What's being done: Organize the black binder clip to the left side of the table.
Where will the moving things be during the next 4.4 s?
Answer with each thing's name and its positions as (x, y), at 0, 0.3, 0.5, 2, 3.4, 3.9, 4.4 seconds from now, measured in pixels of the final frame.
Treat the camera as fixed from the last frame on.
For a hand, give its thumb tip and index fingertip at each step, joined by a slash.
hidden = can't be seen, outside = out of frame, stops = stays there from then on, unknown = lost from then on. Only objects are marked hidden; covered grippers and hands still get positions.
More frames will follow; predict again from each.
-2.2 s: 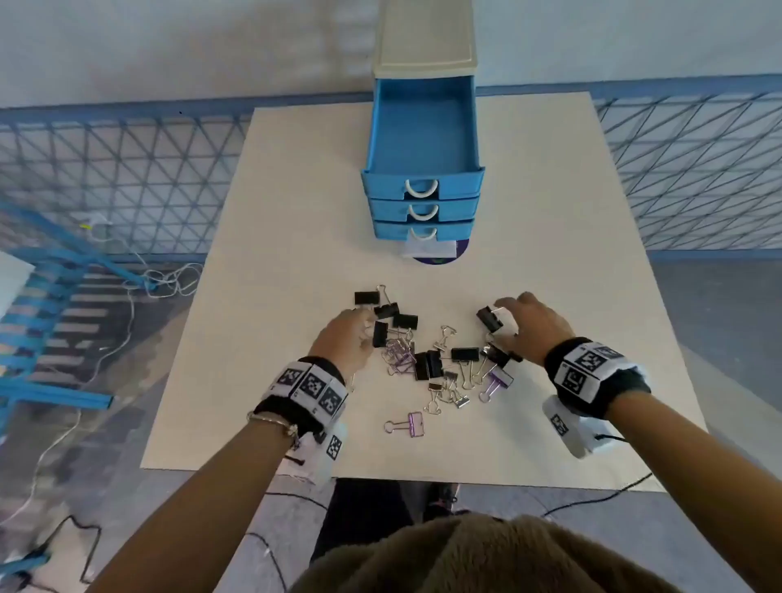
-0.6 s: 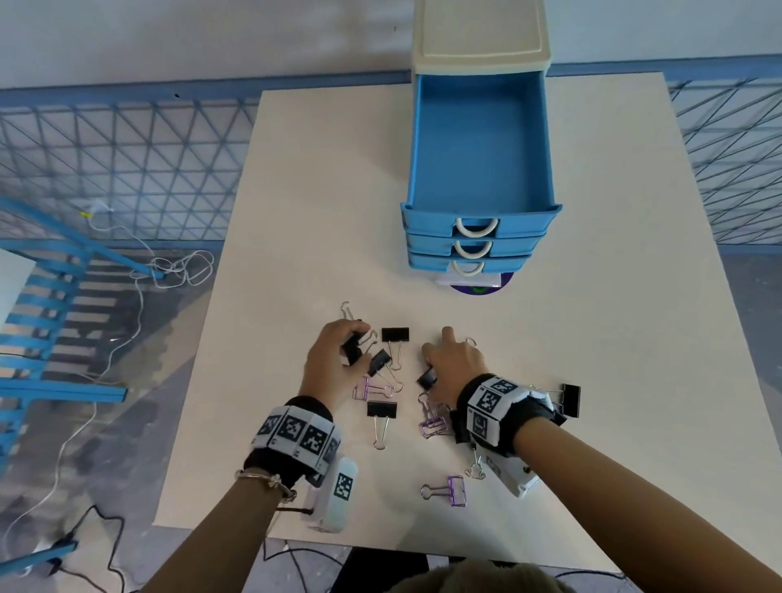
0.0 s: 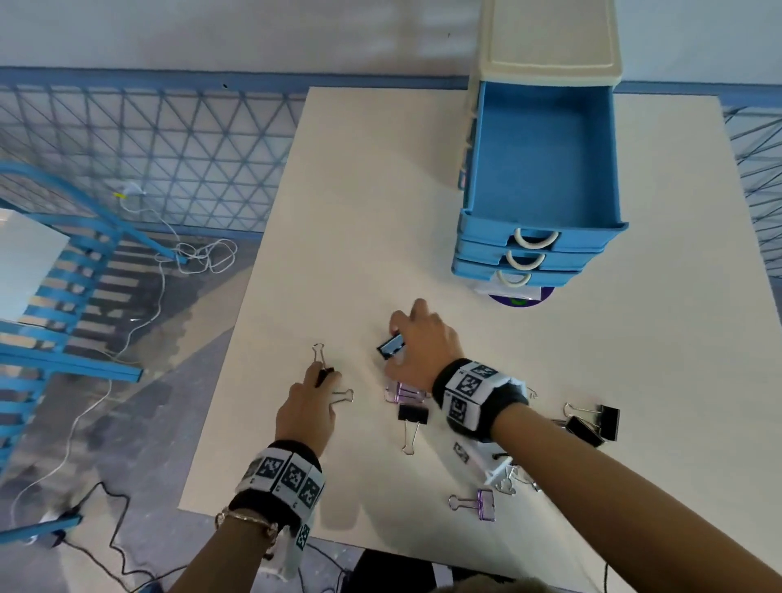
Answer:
black binder clip: (431, 340) (431, 340) (431, 340) (384, 337) (370, 352) stops
black binder clip: hidden hidden hidden hidden (491, 436) (489, 425) (500, 421)
black binder clip: (391, 346) (330, 364) (341, 351) stops
black binder clip: (607, 422) (607, 422) (607, 422) (607, 422) (592, 426) (592, 418) (609, 399)
left hand: (327, 403)/(338, 375) (322, 407)/(322, 372) (324, 400)/(328, 372) (318, 394)/(318, 368) (487, 455)/(494, 421) (506, 451)/(500, 408) (512, 434)/(503, 399)
right hand: (392, 360)/(396, 332) (335, 372)/(335, 343) (359, 358)/(346, 331) (399, 343)/(378, 325) (579, 437)/(590, 400) (586, 436)/(593, 406) (603, 416)/(602, 389)

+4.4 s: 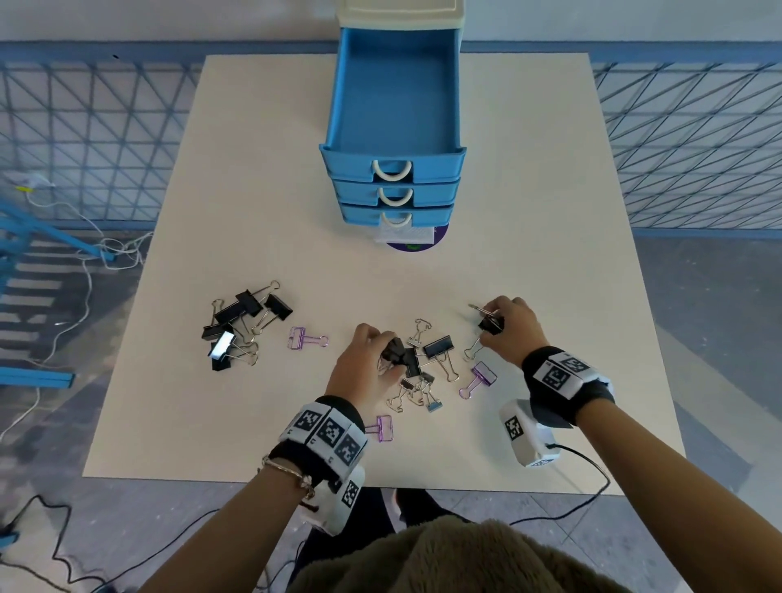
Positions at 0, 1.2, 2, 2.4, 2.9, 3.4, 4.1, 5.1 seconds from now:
pink binder clip: (382, 428) (382, 428) (382, 428) (382, 428) (381, 426) (397, 424) (474, 332) hidden
pink binder clip: (301, 339) (301, 339) (324, 340) (338, 355) (357, 427) hidden hidden hidden
pink binder clip: hidden hidden (369, 358) (385, 347) (406, 323) (447, 299) (534, 328) (548, 330)
black binder clip: (392, 352) (256, 357) (217, 393) stops
black binder clip: (491, 323) (292, 296) (296, 291) stops
left hand: (401, 361)/(394, 331) (263, 355)/(249, 347) (300, 380)/(319, 352) (326, 370)/(332, 349) (362, 430)/(370, 405) (372, 485)/(388, 448) (476, 339)/(479, 317) (442, 332)/(457, 317)
right hand: (484, 337)/(485, 315) (283, 303)/(284, 285) (374, 372)/(370, 354) (395, 344)/(385, 338) (409, 320)/(405, 311) (450, 299)/(445, 295) (533, 333)/(531, 323) (470, 402)/(484, 367)

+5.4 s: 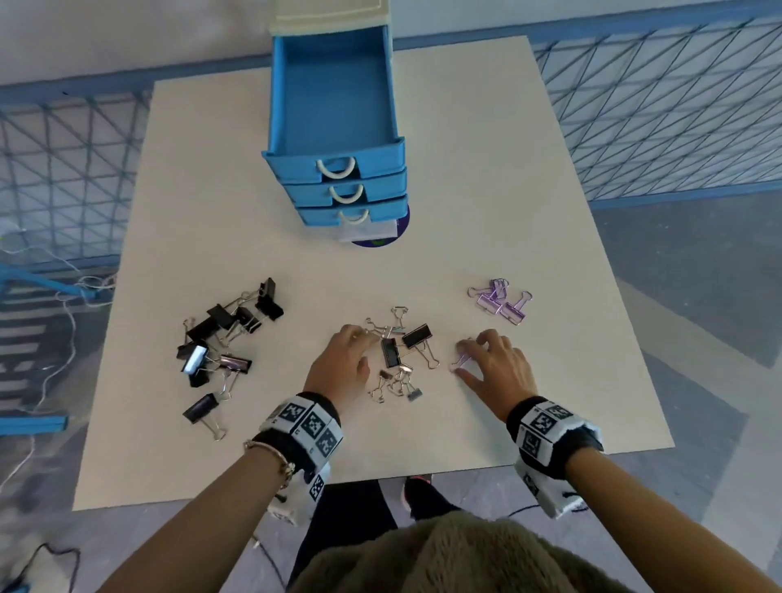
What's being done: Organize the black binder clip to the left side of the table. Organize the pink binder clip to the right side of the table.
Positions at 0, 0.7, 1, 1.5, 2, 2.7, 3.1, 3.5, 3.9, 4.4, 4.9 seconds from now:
pink binder clip: (464, 356) (503, 319) stops
black binder clip: (417, 336) (420, 335) (416, 343) (392, 333) (280, 339) stops
black binder clip: (390, 352) (392, 348) (386, 349) (322, 358) (246, 362) (239, 359) stops
small silver binder clip: hidden hidden hidden hidden hidden (377, 381) (387, 363) hidden hidden hidden hidden
left hand: (362, 357)/(379, 336) (388, 365)/(393, 344) (382, 362)/(387, 346) (326, 367)/(323, 357) (252, 369)/(247, 359) (375, 401)/(360, 338) (381, 409)/(377, 366) (392, 372)/(391, 329) (390, 369)/(393, 331) (412, 346)/(422, 316) (472, 303)/(492, 275)
right hand: (461, 375)/(466, 356) (437, 350)/(429, 328) (424, 339)/(413, 330) (390, 343)/(385, 328) (293, 338)/(279, 326) (389, 393)/(393, 314) (397, 378)/(398, 333) (396, 379)/(398, 332) (412, 419)/(410, 368) (463, 332)/(461, 303) (488, 325)/(517, 289)

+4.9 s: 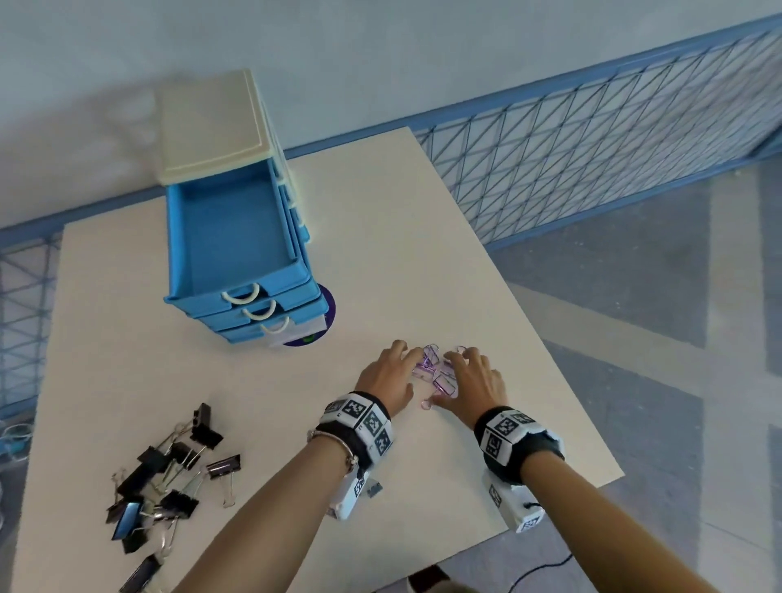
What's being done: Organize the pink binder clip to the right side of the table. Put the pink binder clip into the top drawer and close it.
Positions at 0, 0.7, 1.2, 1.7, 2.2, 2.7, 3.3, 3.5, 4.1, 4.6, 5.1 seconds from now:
pink binder clip: (441, 386) (437, 384) (411, 410) (419, 425) (426, 403) (389, 347) (243, 247) (243, 247) hidden hidden hidden
pink binder clip: hidden hidden (439, 374) (447, 367) (446, 374) (437, 376) (431, 367) (378, 305) hidden hidden hidden
left hand: (407, 382)/(420, 349) (403, 368)/(413, 360) (391, 367)/(403, 352) (416, 428)/(421, 409) (405, 479)/(416, 446) (388, 354)/(399, 332) (220, 240)/(215, 204) (212, 276)/(219, 248) (252, 475)/(266, 431) (283, 580)/(277, 533) outside/(267, 530)
right hand: (427, 399)/(448, 356) (439, 386)/(442, 367) (438, 387)/(437, 362) (448, 386)/(442, 365) (454, 383)/(440, 371) (436, 389)/(434, 373) (424, 372)/(419, 367) (362, 313)/(353, 301) (239, 260)/(248, 210) (271, 278)/(277, 218) (265, 255)/(264, 184)

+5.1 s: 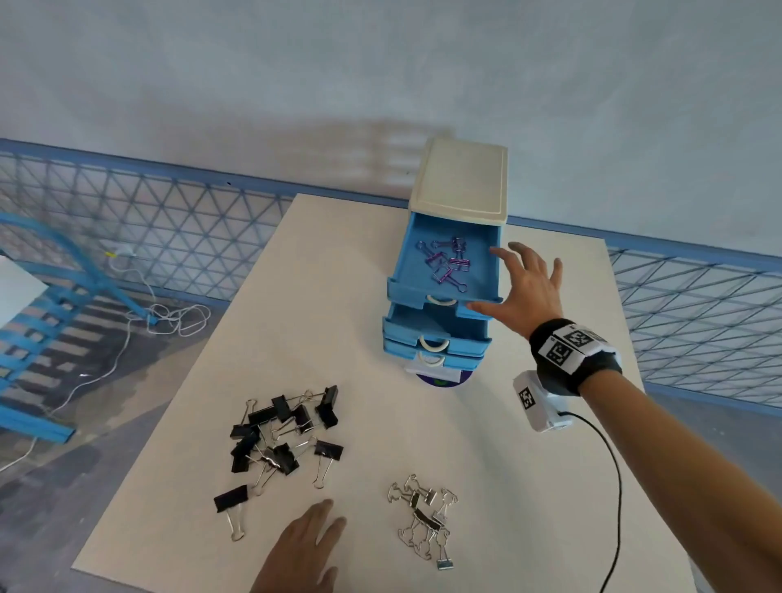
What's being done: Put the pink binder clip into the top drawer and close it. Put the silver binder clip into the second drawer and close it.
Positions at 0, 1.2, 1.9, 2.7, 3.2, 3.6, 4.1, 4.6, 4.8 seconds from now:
blue plastic drawer: (447, 265) hidden (449, 227) stops

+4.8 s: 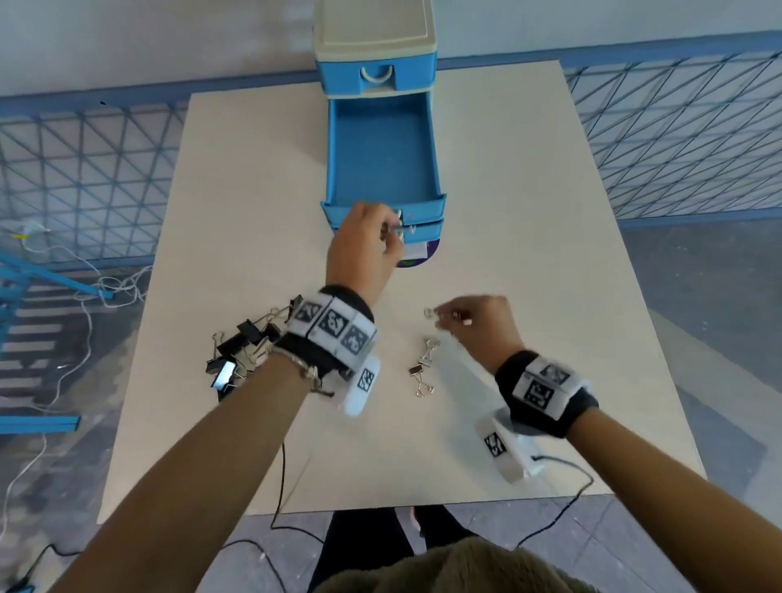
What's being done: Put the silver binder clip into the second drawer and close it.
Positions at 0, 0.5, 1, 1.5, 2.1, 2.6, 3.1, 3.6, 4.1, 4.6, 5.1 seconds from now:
blue plastic drawer: (381, 159) (381, 159) (381, 159) (381, 159) (381, 159) (381, 159) (381, 159) (374, 150) (379, 141) (383, 126) (380, 111)
small silver binder clip: (418, 374) (418, 374) (422, 382) (426, 389) (377, 241) hidden hidden hidden hidden hidden hidden
small silver binder clip: (428, 351) (428, 351) (428, 351) (434, 364) (419, 211) hidden hidden hidden hidden hidden hidden
left hand: (389, 232)/(392, 223) (370, 212)/(378, 182) (417, 424)/(430, 399) (399, 443)/(411, 418) (379, 235)/(379, 229) (397, 312)/(399, 274) (407, 437)/(399, 371) (405, 439)/(396, 382) (406, 441)/(397, 380) (405, 452)/(399, 382) (410, 447)/(398, 380)
right hand: (438, 322)/(437, 314) (410, 152)/(413, 110) (437, 351)/(415, 335) (454, 398)/(449, 381) (417, 219)/(412, 210) (430, 214)/(446, 157) (420, 215)/(439, 178) (410, 190)/(434, 150) (414, 171)/(442, 136) (411, 135)/(449, 97) (416, 94)/(448, 100)

